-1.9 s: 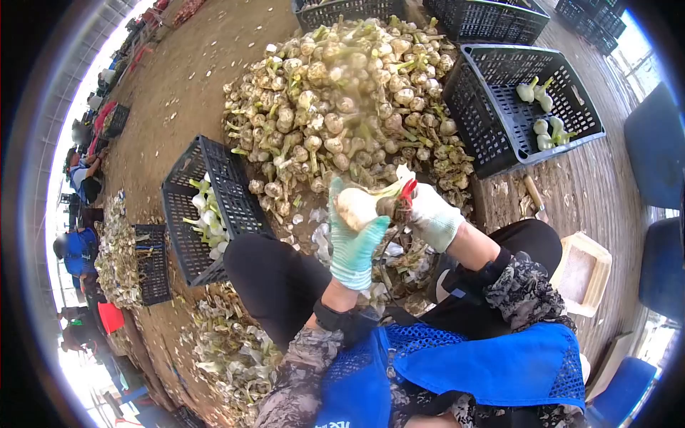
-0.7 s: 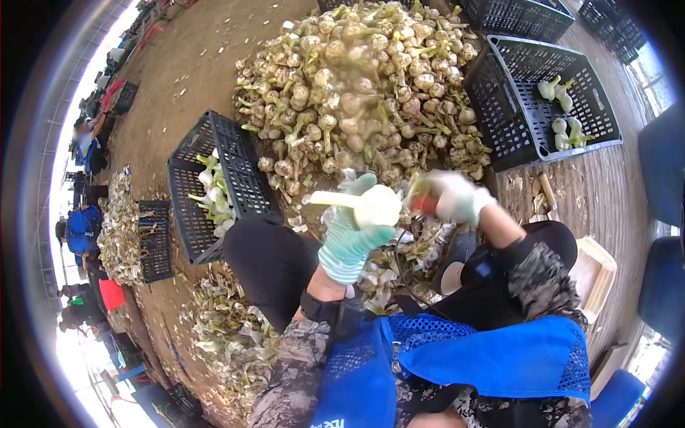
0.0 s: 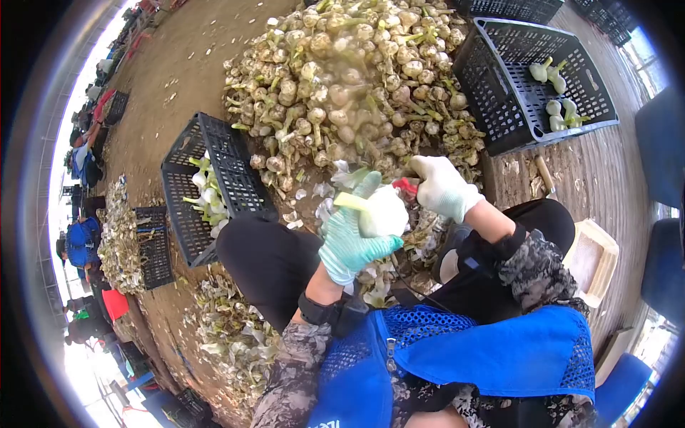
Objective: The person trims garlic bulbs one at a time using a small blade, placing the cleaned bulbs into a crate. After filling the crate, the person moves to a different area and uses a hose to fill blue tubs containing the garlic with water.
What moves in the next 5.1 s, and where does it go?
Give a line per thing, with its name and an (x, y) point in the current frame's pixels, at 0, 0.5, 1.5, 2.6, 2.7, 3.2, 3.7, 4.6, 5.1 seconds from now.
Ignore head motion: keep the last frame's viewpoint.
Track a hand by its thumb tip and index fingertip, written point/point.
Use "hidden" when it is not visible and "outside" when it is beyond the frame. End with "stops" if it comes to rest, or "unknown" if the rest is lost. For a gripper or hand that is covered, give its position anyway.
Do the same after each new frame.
small blade with red handle: (405, 187) (387, 220) (431, 145) (431, 93) (390, 131) (387, 112) (412, 51) (412, 92) (428, 109)
garlic bulb with stalk: (382, 213) (359, 205) (363, 200) (542, 51) (511, 62) stops
garlic bulb with stalk: hidden hidden hidden hidden hidden (372, 132) (339, 79) (357, 96) (374, 113)
left hand: (396, 239)/(374, 180) (347, 180)/(356, 169) (350, 176)/(363, 163) (263, 125)/(275, 118) (261, 122)/(271, 115) (305, 104)/(310, 99) (352, 88)/(352, 77) (366, 94)/(346, 69) (377, 107)/(376, 94)
right hand: (400, 187)/(406, 182) (382, 215)/(383, 204) (415, 155)/(409, 144) (437, 86)/(422, 81) (384, 135)/(387, 133) (382, 116)/(380, 118) (395, 43)/(369, 45) (397, 90)/(386, 91) (396, 98)/(397, 94)

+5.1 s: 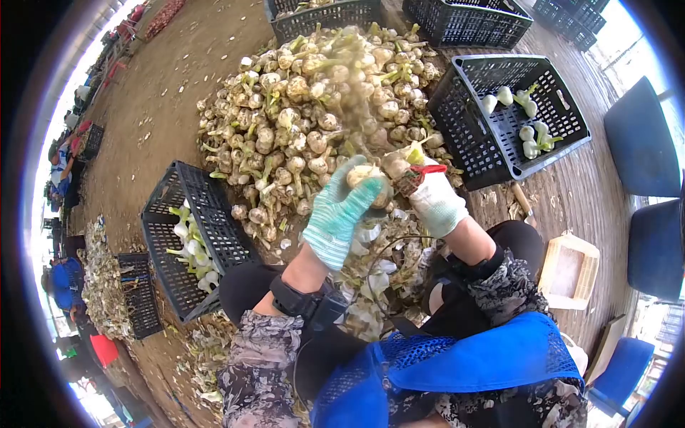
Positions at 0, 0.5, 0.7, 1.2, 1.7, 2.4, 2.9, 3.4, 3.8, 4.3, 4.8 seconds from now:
small blade with red handle: (418, 174) (418, 166) (416, 159) (401, 175) (405, 196) (443, 146) (422, 206) (412, 209) (413, 204) (396, 202) (397, 196)
garlic bulb with stalk: (366, 182) (363, 180) (368, 182) (355, 183) (354, 189) (364, 192) (364, 205) (373, 200) (372, 201) (359, 210) (348, 214)
left hand: (373, 181)/(366, 160) (386, 195)/(345, 145) (347, 166)/(364, 162) (357, 179)/(349, 160) (347, 172)/(357, 170) (377, 205)/(366, 174) (369, 224)/(360, 177) (371, 213)/(362, 177) (374, 212)/(369, 179) (360, 191)/(364, 176) (339, 179)/(348, 185)
right hand: (388, 166)/(387, 158) (399, 169)/(388, 175) (395, 173)/(388, 182) (386, 168)/(375, 173) (392, 202)/(375, 183) (426, 151)/(420, 148) (386, 215)/(379, 194) (390, 209)/(392, 199) (391, 208)/(387, 198) (376, 205)/(377, 196) (380, 200)/(373, 197)

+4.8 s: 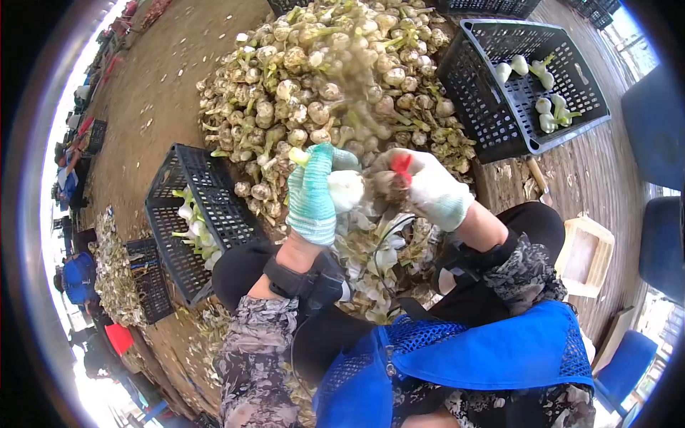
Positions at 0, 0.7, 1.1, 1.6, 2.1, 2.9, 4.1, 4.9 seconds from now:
small blade with red handle: (399, 169) (411, 179) (398, 187) (408, 171) (426, 152) (421, 158) (392, 133) (433, 90)
garlic bulb with stalk: (344, 190) (353, 195) (353, 189) (349, 192) (351, 198) (349, 173) (337, 174) (546, 57)
left hand: (332, 152)/(343, 158) (350, 158)/(345, 154) (354, 162)/(347, 157) (336, 157)/(346, 159) (337, 158)/(342, 153) (336, 149)/(341, 146) (287, 156)/(319, 162) (251, 153)/(267, 147)
right hand: (379, 174)/(373, 171) (375, 188)/(381, 175) (366, 186)/(378, 191) (382, 186)/(374, 188) (392, 177)/(376, 158) (389, 160)/(378, 160) (354, 163)/(347, 151) (416, 85)/(404, 85)

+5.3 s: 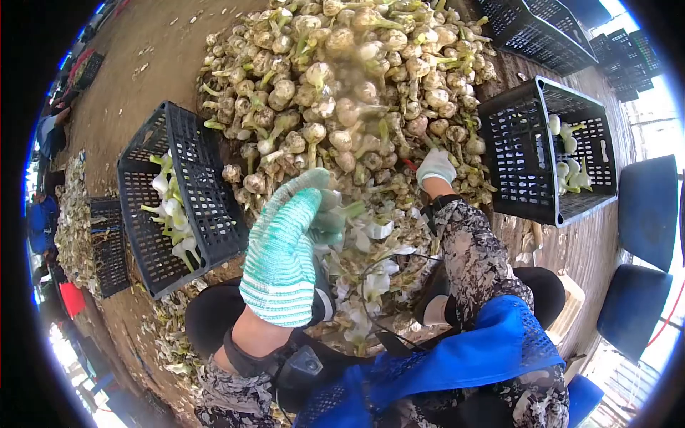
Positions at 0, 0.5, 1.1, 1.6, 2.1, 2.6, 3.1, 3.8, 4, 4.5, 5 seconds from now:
small blade with red handle: (411, 165) (438, 166) (504, 250) (526, 231) (501, 225) (482, 260) (499, 229) (491, 232) (464, 238) (493, 209) (460, 215)
garlic bulb with stalk: hidden (408, 149) (398, 184) (398, 179) (395, 192) (372, 183) (373, 191) (378, 200) (386, 213) (386, 207) (336, 198)
left hand: (309, 195)/(321, 178) (347, 187)/(353, 175) (458, 281)/(457, 206) (477, 277)/(470, 194) (468, 270)/(494, 216) (446, 234)/(414, 182) (458, 268)/(436, 203) (439, 276)/(431, 210) (441, 283)/(434, 219) (441, 269)/(436, 210) (371, 198)/(370, 184)
right hand: (426, 167)/(435, 157) (444, 177)/(436, 171) (478, 247)/(471, 224) (481, 231)/(476, 217) (479, 230)/(467, 216) (471, 247)/(467, 223) (492, 212)/(471, 214) (464, 233)/(463, 219) (470, 229)/(472, 223) (481, 220)/(461, 190) (454, 212)/(450, 208)

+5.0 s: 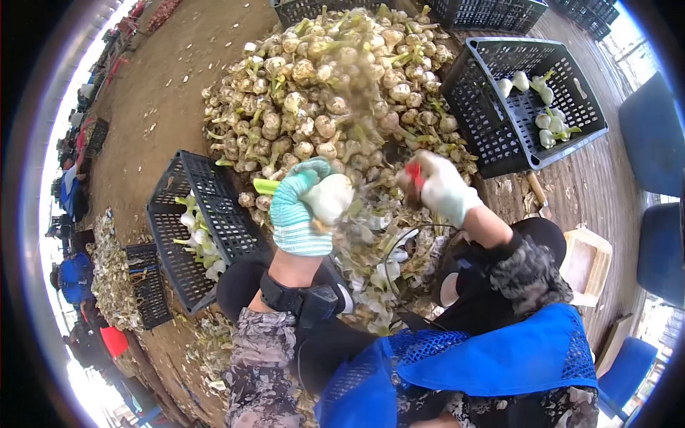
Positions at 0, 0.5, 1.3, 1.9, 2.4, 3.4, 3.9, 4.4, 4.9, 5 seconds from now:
small blade with red handle: (413, 177) (406, 175) (414, 147) (390, 208) (385, 209) (390, 138) (431, 178) (398, 208) (451, 149) (435, 178)
garlic bulb with stalk: (330, 198) (336, 196) (352, 195) (355, 191) (340, 184) (530, 86) stops
garlic bulb with stalk: hidden hidden hidden hidden hidden (361, 158) (374, 175) (361, 182) (385, 181) (374, 189)
left hand: (309, 170)/(309, 161) (287, 160)/(324, 168) (318, 165)/(333, 180) (319, 163)/(343, 174) (304, 160)/(325, 174) (294, 175)/(310, 173) (386, 205)/(357, 149) (326, 160)/(362, 157) (369, 181)/(370, 157) (378, 183)/(367, 155)
right hand: (404, 175)/(404, 174) (396, 186)/(388, 183) (383, 159)/(376, 169) (371, 188)/(367, 172) (366, 203)/(367, 176) (360, 161)/(359, 154) (398, 173)/(396, 157) (398, 185)/(387, 168) (434, 166)/(413, 175) (416, 168)/(403, 182)

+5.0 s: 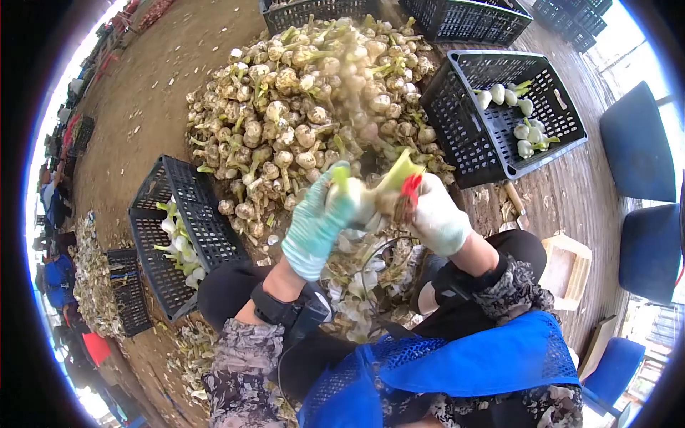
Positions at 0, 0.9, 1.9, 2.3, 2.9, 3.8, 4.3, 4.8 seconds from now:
small blade with red handle: (410, 188) (418, 177) (381, 197) (387, 193) (376, 188) (374, 198) (422, 164) (368, 204)
garlic bulb with stalk: (351, 199) (348, 206) (340, 206) (321, 201) (329, 209) (330, 210) (375, 180) (470, 126)
left hand: (354, 193)/(345, 166) (348, 217)/(346, 171) (328, 179)/(329, 172) (307, 174)/(309, 158) (314, 182)/(311, 155) (305, 174)/(332, 178) (293, 168)/(327, 182) (267, 169)/(280, 165)
right hand: (392, 179)/(379, 193) (385, 186)/(381, 195) (361, 192)/(363, 180) (364, 188)/(366, 170) (346, 191)/(347, 196) (353, 187)/(343, 169) (370, 191)/(364, 157) (369, 200)/(373, 193)

